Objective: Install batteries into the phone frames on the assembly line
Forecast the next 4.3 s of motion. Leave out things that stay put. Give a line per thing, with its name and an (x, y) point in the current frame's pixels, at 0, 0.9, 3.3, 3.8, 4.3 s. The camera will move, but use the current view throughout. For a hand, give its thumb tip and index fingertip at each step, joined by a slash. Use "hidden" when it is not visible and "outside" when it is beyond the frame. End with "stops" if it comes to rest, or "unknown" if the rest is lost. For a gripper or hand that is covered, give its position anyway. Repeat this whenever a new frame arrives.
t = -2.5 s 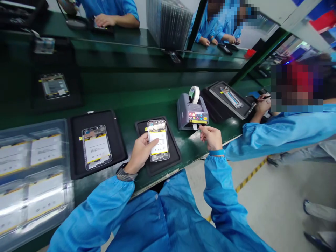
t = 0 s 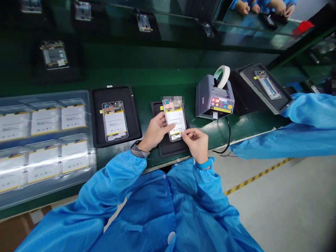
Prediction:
phone frame with battery fitted: (175, 120) (177, 121) (125, 55) stops
black tray: (265, 87) (265, 87) hidden (184, 134) (180, 133)
phone frame with blue adhesive strips: (268, 85) (268, 85) hidden (181, 132) (176, 129)
left hand: (178, 125)/(173, 113) (180, 127)/(176, 115) (32, 155)/(28, 156) outside outside

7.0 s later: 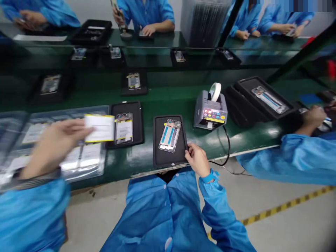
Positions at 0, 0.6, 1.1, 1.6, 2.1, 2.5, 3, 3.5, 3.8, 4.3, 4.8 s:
phone frame with blue adhesive strips: (170, 135) (170, 135) (170, 136) (184, 138) (179, 141) (179, 142) (179, 143) (178, 143) (175, 141) (175, 140) (173, 136)
white battery with yellow edges: hidden (170, 137) (170, 137) (181, 142) (178, 148) (178, 148) (178, 149) (177, 148) (175, 145) (175, 143) (174, 138)
right hand: (187, 151)/(186, 146) (186, 151)/(185, 147) (175, 144)/(175, 138) (186, 136)/(190, 128) (184, 139)/(187, 135) (185, 139)/(186, 138) (184, 140)/(186, 140) (182, 137)/(185, 139) (206, 128)/(206, 133) (211, 123)/(213, 130) (213, 130)/(214, 133)

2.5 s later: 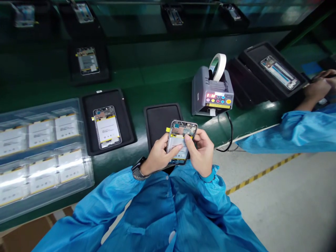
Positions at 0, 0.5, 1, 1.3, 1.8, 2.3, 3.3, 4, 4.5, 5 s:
phone frame with blue adhesive strips: (181, 142) (181, 143) (179, 142) (174, 139) (174, 137) (171, 132) (171, 129) stops
white battery with yellow edges: (179, 146) (179, 147) (178, 147) (174, 142) (174, 139) (172, 134) (172, 132) (172, 132) (173, 132) (171, 130)
small piece of white tape: (213, 112) (213, 112) (213, 112) (213, 112) (213, 113) (217, 117) (180, 141) (180, 141) (179, 140) hidden
left hand: (182, 146)/(179, 137) (182, 148)/(179, 140) (182, 147)/(179, 137) (180, 139)/(176, 132) (175, 135)/(174, 130) (173, 133)/(171, 124) (175, 136)/(170, 121) (174, 136)/(170, 122) (176, 138)/(172, 123) (174, 134)/(170, 122)
right hand: (186, 136)/(187, 133) (185, 137)/(187, 135) (183, 134)/(186, 134) (210, 118)/(209, 123) (215, 111)/(216, 118) (218, 119)/(218, 122) (180, 143)/(183, 145) (180, 143)/(185, 144) (176, 139)/(180, 133) (175, 139)/(179, 129)

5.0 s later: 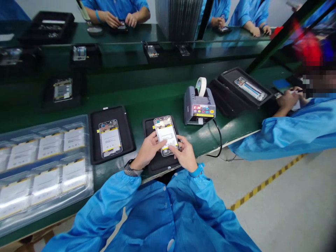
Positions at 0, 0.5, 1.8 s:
black tray: (162, 143) (164, 146) (137, 83)
left hand: (169, 140)/(166, 131) (170, 166)/(167, 147) (22, 172)/(15, 177)
right hand: (170, 145)/(174, 137) (246, 119)/(242, 125) unknown

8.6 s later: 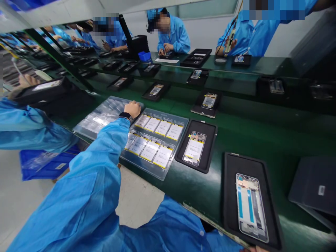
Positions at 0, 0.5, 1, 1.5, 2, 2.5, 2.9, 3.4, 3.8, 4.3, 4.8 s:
phone frame with blue adhesive strips: hidden (249, 203) (249, 204) (249, 204) (249, 204) (249, 204) (249, 204) (249, 204) (249, 204) (253, 203) (282, 211)
white battery with yellow edges: (163, 156) (163, 156) (163, 156) (163, 156) (163, 156) (164, 155) (208, 172) (264, 211) (252, 207) (255, 207) (286, 219)

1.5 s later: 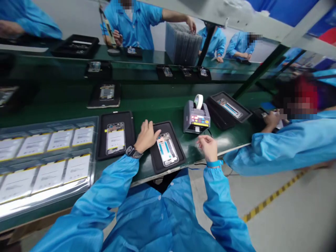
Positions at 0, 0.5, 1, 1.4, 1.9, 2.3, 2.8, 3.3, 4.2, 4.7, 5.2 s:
phone frame with blue adhesive strips: (167, 149) (167, 149) (167, 149) (167, 149) (167, 149) (167, 149) (169, 147) (176, 139) (173, 145) (173, 146) (169, 143)
white battery with yellow edges: (77, 169) (77, 169) (79, 168) (120, 147) (167, 145) (167, 149) (169, 148) (175, 141) (172, 146) (172, 148) (168, 144)
left hand: (159, 130)/(153, 122) (143, 133)/(144, 132) (80, 166)/(67, 173) (120, 148)/(108, 153) (167, 143)/(162, 148) (156, 150)/(155, 148) (168, 149)/(163, 152) (177, 139)/(174, 138) (174, 144)/(174, 141) (175, 146)/(175, 142) (171, 140)/(170, 138)
right hand: (199, 136)/(197, 140) (185, 137)/(190, 139) (191, 149)/(193, 151) (168, 151)/(170, 156) (172, 145)/(177, 149) (170, 146)/(177, 151) (173, 149)/(176, 149) (178, 138)/(181, 141) (176, 137)/(177, 139) (176, 137)/(177, 139) (191, 130)/(192, 136)

